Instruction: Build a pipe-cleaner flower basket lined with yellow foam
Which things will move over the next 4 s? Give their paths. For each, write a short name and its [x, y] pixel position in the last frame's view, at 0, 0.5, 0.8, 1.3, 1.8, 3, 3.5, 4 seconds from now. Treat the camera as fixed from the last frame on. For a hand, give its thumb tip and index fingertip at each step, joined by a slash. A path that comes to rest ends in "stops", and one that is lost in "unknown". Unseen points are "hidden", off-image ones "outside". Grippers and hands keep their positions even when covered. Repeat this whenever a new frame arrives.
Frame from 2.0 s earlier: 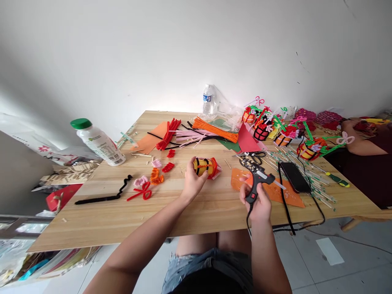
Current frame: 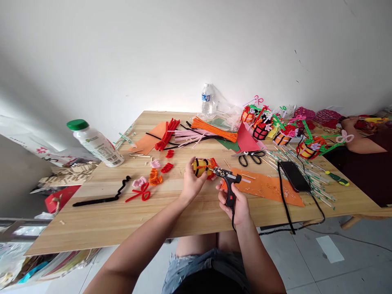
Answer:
black hot glue gun: [229, 181] [229, 181] [234, 181] [252, 176] [239, 179] [246, 174] stops
right hand: [231, 183]/[223, 183] [231, 182]/[223, 183] [237, 184]/[228, 184] [255, 179]/[244, 176] [242, 184]/[232, 182] [250, 182]/[249, 174] [220, 172]/[215, 162] [218, 169]/[214, 159]

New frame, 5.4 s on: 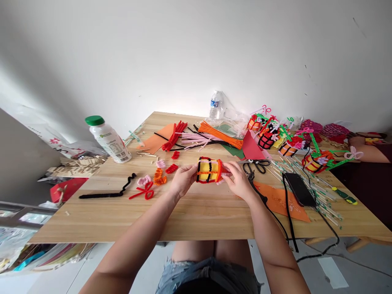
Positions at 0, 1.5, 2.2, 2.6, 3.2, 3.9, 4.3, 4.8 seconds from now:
black hot glue gun: [254, 183] [254, 183] [254, 183] [254, 183] [254, 183] [254, 183] [254, 183] [246, 187]
left hand: [200, 164]/[202, 166] [206, 169]/[206, 168] [206, 170]/[207, 167] [207, 170]/[208, 167] [201, 164]/[208, 165] [200, 164]/[208, 165] [198, 165]/[205, 165] [203, 169]/[206, 178]
right hand: [225, 175]/[220, 163] [226, 175]/[221, 164] [227, 175]/[221, 164] [227, 175]/[222, 164] [230, 174]/[222, 166] [229, 174]/[219, 170] [227, 176]/[219, 172] [245, 180]/[241, 176]

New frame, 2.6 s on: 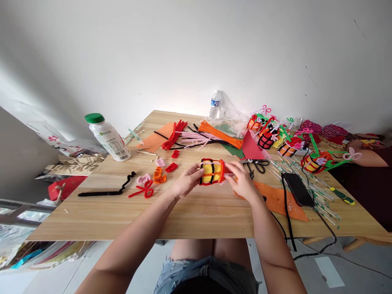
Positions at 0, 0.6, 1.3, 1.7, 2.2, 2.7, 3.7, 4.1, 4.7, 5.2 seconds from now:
black hot glue gun: [253, 180] [253, 180] [253, 180] [253, 180] [246, 186] [254, 186] [254, 186] [254, 186] [249, 185] [248, 183]
left hand: [207, 169]/[207, 166] [201, 163]/[208, 164] [200, 163]/[208, 164] [199, 163]/[205, 164] [203, 167]/[206, 177] unknown
right hand: [227, 174]/[222, 164] [230, 173]/[221, 165] [229, 174]/[219, 169] [226, 175]/[219, 172] [245, 179]/[241, 175] [226, 179]/[223, 174] [226, 177]/[223, 175] [227, 177]/[222, 175] [252, 192]/[250, 187] [255, 192]/[250, 185]

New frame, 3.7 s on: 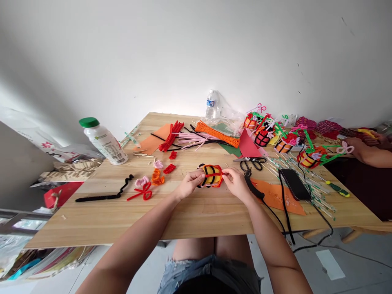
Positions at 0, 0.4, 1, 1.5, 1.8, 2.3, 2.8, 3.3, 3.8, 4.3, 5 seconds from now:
black hot glue gun: [251, 183] [251, 183] [247, 182] [246, 181] [258, 178] [273, 177] [233, 181] [230, 181] [229, 181] stops
long orange sheet with glue spots: [273, 195] [273, 195] [273, 195] [273, 195] [264, 194] stops
left hand: [207, 175]/[203, 185] [209, 177]/[207, 186] [204, 170]/[201, 180] [201, 166]/[202, 169] [201, 166]/[204, 171] [201, 166]/[205, 169] [202, 167]/[204, 172] stops
right hand: [224, 175]/[220, 173] [224, 176]/[220, 174] [250, 189]/[248, 184] [253, 189]/[248, 182] [258, 186]/[256, 177] [272, 177]/[269, 173] [236, 185]/[229, 183] [231, 185]/[226, 184] [230, 185]/[225, 184] [228, 186]/[224, 184] [227, 190]/[223, 190]

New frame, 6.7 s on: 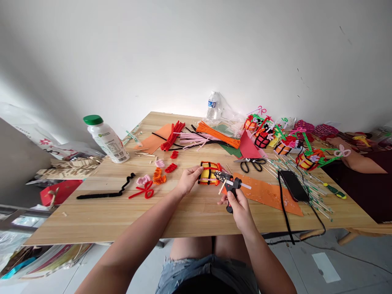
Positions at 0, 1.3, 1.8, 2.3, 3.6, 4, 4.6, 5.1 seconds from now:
black hot glue gun: [230, 185] [241, 188] [255, 174] [253, 183] stops
left hand: [204, 167]/[205, 174] [204, 167]/[205, 174] [205, 167]/[207, 173] [205, 168]/[205, 175] [208, 170]/[206, 180] [211, 176]/[209, 186] [205, 167]/[204, 178] [208, 169]/[204, 178]
right hand: [228, 191]/[223, 189] [244, 193]/[237, 194] [258, 183]/[258, 173] [229, 172]/[221, 170] [223, 171]/[213, 170] [226, 170]/[223, 167] [224, 174]/[222, 171] [226, 173]/[219, 173]

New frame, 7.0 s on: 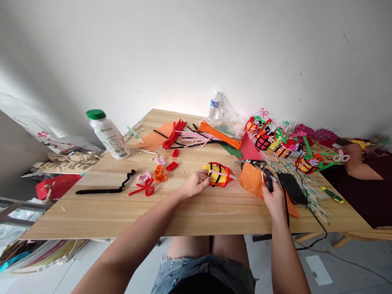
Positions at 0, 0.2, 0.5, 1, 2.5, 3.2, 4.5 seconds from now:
black hot glue gun: [268, 180] [270, 181] [275, 182] [253, 184] [238, 190] [238, 192] [260, 185]
long orange sheet with glue spots: [257, 184] [257, 184] [255, 184] [272, 190] stops

